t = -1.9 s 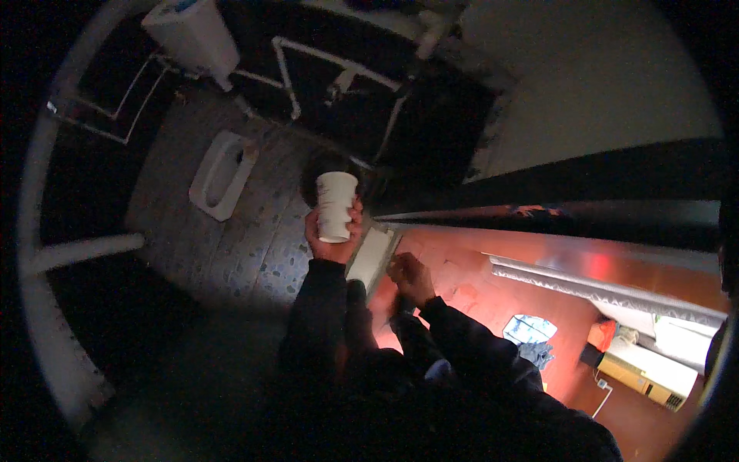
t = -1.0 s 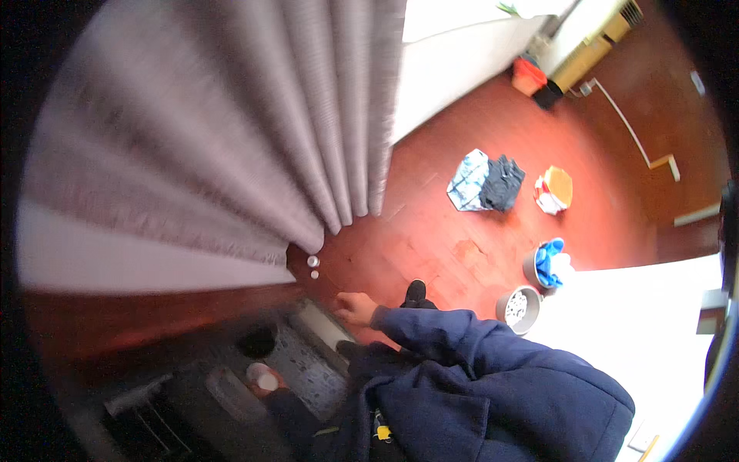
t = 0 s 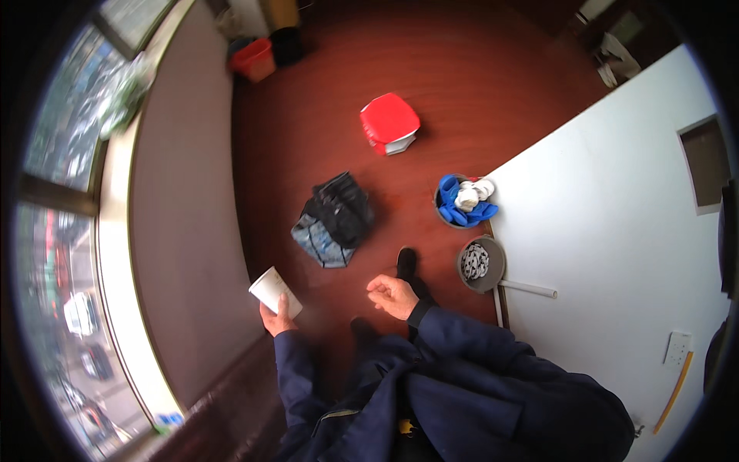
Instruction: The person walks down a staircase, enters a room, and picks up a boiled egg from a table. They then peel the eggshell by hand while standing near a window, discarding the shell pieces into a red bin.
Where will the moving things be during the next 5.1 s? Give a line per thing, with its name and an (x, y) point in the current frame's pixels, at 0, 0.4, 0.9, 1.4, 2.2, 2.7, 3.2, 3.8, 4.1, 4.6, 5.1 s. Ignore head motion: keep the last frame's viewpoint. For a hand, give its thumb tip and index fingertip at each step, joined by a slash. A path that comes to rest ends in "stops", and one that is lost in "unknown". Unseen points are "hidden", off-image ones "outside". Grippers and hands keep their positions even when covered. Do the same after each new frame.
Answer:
white paper cup: (275, 293) (435, 96) (489, 43) (542, 44) (618, 142) (660, 222) (661, 263) (667, 259) (667, 259) (667, 259) hidden
boiled egg: hidden hidden hidden hidden (644, 248) (644, 248) (644, 248) (643, 248) (626, 265) (634, 212) (617, 95)
left hand: (282, 296)/(269, 291) (437, 135)/(406, 109) (476, 71)/(471, 63) (517, 68)/(514, 56) (592, 107)/(593, 109) (630, 159)/(631, 161) (637, 187)/(637, 191) (634, 192)/(634, 197) (627, 184)/(627, 188) (629, 168)/(634, 174) (615, 97)/(618, 95)
right hand: (370, 294)/(370, 290) (437, 142)/(443, 129) (476, 56)/(486, 56) (526, 51)/(533, 57) (610, 144)/(614, 159) (654, 223)/(657, 239) (652, 264)/(652, 277) (643, 249)/(647, 258) (625, 260)/(627, 275) (631, 208)/(636, 220) (613, 94)/(618, 99)

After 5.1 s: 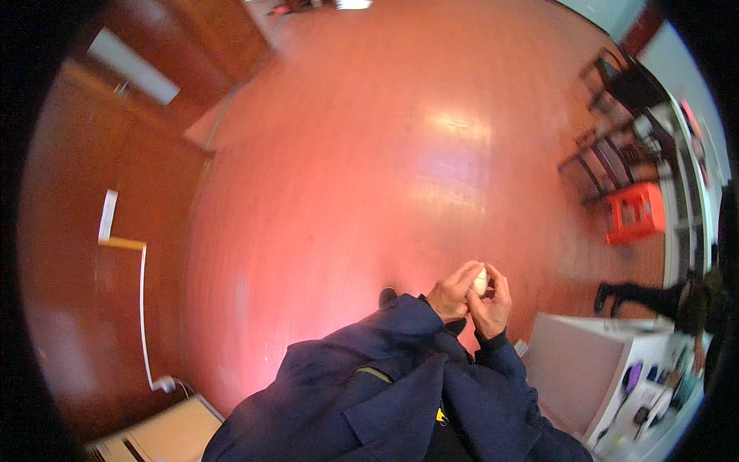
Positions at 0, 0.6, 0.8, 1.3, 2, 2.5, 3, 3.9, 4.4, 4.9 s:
boiled egg: (479, 281) (276, 259) (274, 259) (255, 256) (217, 441) outside outside outside stops
left hand: (479, 294)/(480, 265) (296, 262)/(262, 254) (291, 257)/(261, 256) (268, 252)/(245, 270) (215, 441)/(215, 446) outside outside outside outside outside
right hand: (470, 288)/(486, 267) (288, 244)/(277, 238) (282, 243)/(272, 242) (247, 237)/(243, 246) (202, 429)/(205, 433) outside outside outside outside outside

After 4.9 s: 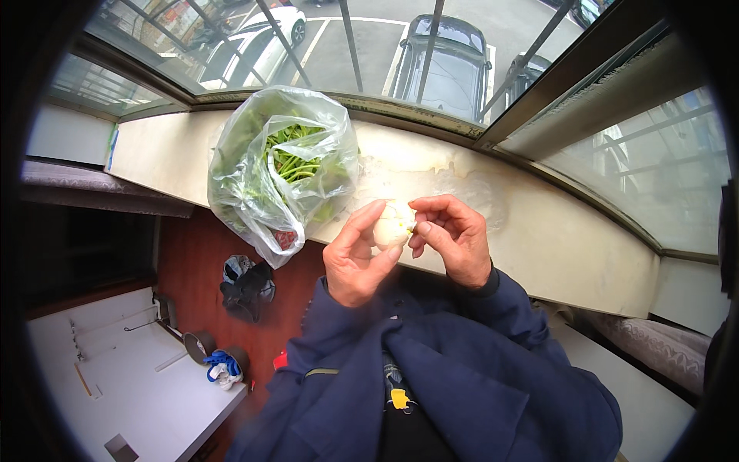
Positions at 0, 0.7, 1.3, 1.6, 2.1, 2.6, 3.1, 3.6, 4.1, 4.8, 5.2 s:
boiled egg: (394, 225) (397, 226) (395, 235) (396, 239) (393, 234) (388, 225) (399, 228) (409, 230) (461, 289) (526, 337) (565, 352)
small eggshell piece: hidden hidden hidden hidden (410, 238) (421, 228) (421, 226) (445, 247) (470, 333) hidden hidden
left hand: (394, 250)/(383, 203) (395, 251)/(389, 206) (398, 258)/(383, 212) (398, 262)/(385, 216) (390, 254)/(381, 213) (361, 230)/(384, 211) unknown
right hand: (421, 224)/(412, 207) (420, 230)/(420, 212) (418, 237)/(416, 222) (419, 238)/(416, 225) (415, 235)/(414, 222) (432, 218)/(422, 220) (436, 216)/(420, 218) (456, 244)/(446, 239) (475, 339)/(476, 331) (523, 358)/(524, 357) (570, 372)/(577, 360)

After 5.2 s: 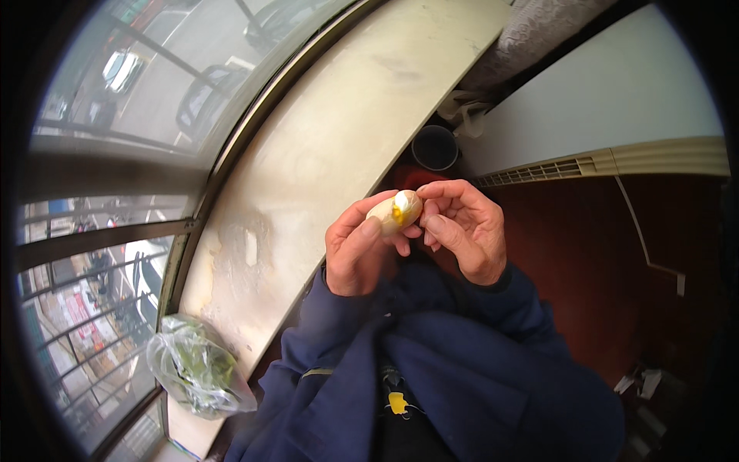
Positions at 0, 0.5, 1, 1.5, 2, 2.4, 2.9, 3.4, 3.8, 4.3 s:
boiled egg: (394, 213) (444, 199) (462, 189) (462, 191) (462, 190) (468, 179) (500, 166) (497, 156) (490, 161) (502, 164)
left hand: (371, 222)/(394, 192) (419, 204)/(445, 177) (448, 197)/(463, 169) (448, 198)/(461, 172) (442, 182)/(465, 177) (445, 164)/(472, 168) (481, 156)/(499, 160) (480, 144)/(498, 151) (471, 142)/(493, 157) (485, 156)/(502, 159)
right hand: (431, 216)/(424, 191) (470, 204)/(472, 186) (487, 193)/(490, 180) (486, 194)/(489, 182) (494, 199)/(491, 184) (504, 183)/(502, 179) (521, 176)/(527, 163) (516, 173)/(522, 168) (520, 183)/(525, 180) (517, 176)/(525, 164)

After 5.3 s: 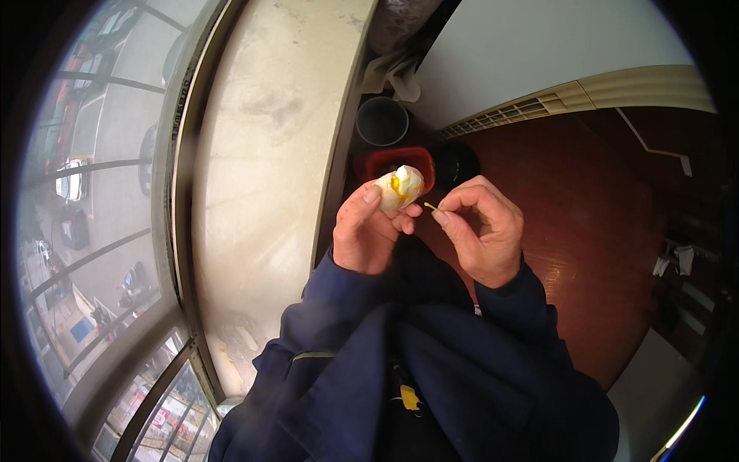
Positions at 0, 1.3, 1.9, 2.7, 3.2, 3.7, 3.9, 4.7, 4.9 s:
boiled egg: (398, 188) (406, 193) (408, 196) (408, 204) (403, 196) (399, 193) (402, 193) (412, 204) (411, 207)
small eggshell piece: hidden hidden (432, 196) (438, 192) (448, 171) (441, 174) hidden hidden hidden
left hand: (367, 188)/(400, 175) (410, 217)/(394, 176) (396, 209)/(402, 179) (375, 196)/(408, 191) (377, 192)/(404, 184) (373, 190)/(399, 184) (377, 191)/(401, 184) (386, 200)/(411, 190) (389, 205)/(411, 194)
right hand: (444, 208)/(448, 207) (431, 199)/(431, 199) (437, 204)/(443, 205) (446, 190)/(453, 192) (452, 178)/(454, 180) (448, 177)/(452, 178) (452, 171)/(452, 171) (438, 198)/(436, 189) (438, 202)/(435, 194)

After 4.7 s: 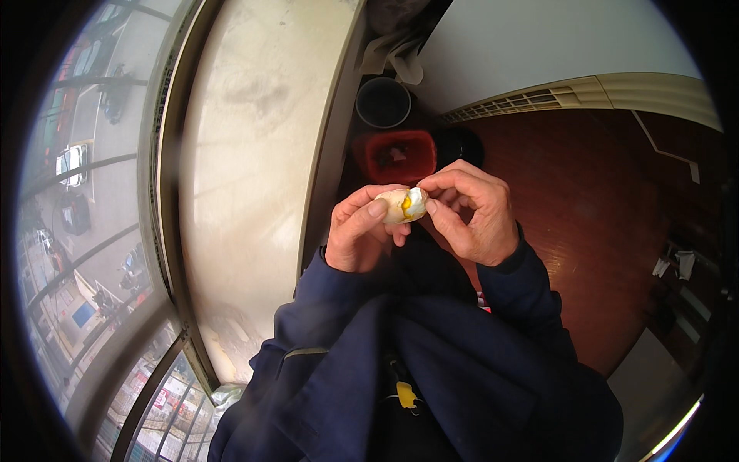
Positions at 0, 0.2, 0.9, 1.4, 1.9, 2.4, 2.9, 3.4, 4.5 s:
boiled egg: (401, 206) (400, 209) (398, 210) (402, 210) (404, 217) (406, 218) (411, 223) (408, 220) (393, 208)
left hand: (372, 201)/(402, 188) (375, 206)/(401, 193) (367, 206)/(396, 194) (372, 209)/(399, 195) (379, 215)/(407, 200) (381, 223)/(407, 192) (384, 233)/(414, 203) (380, 224)/(409, 194) (367, 219)/(391, 186)
right hand: (430, 200)/(427, 191) (429, 204)/(426, 196) (427, 200)/(423, 194) (434, 201)/(424, 196) (436, 194)/(425, 192) (443, 195)/(434, 196) (447, 191)/(438, 191) (446, 185)/(437, 183) (437, 162)/(441, 170)

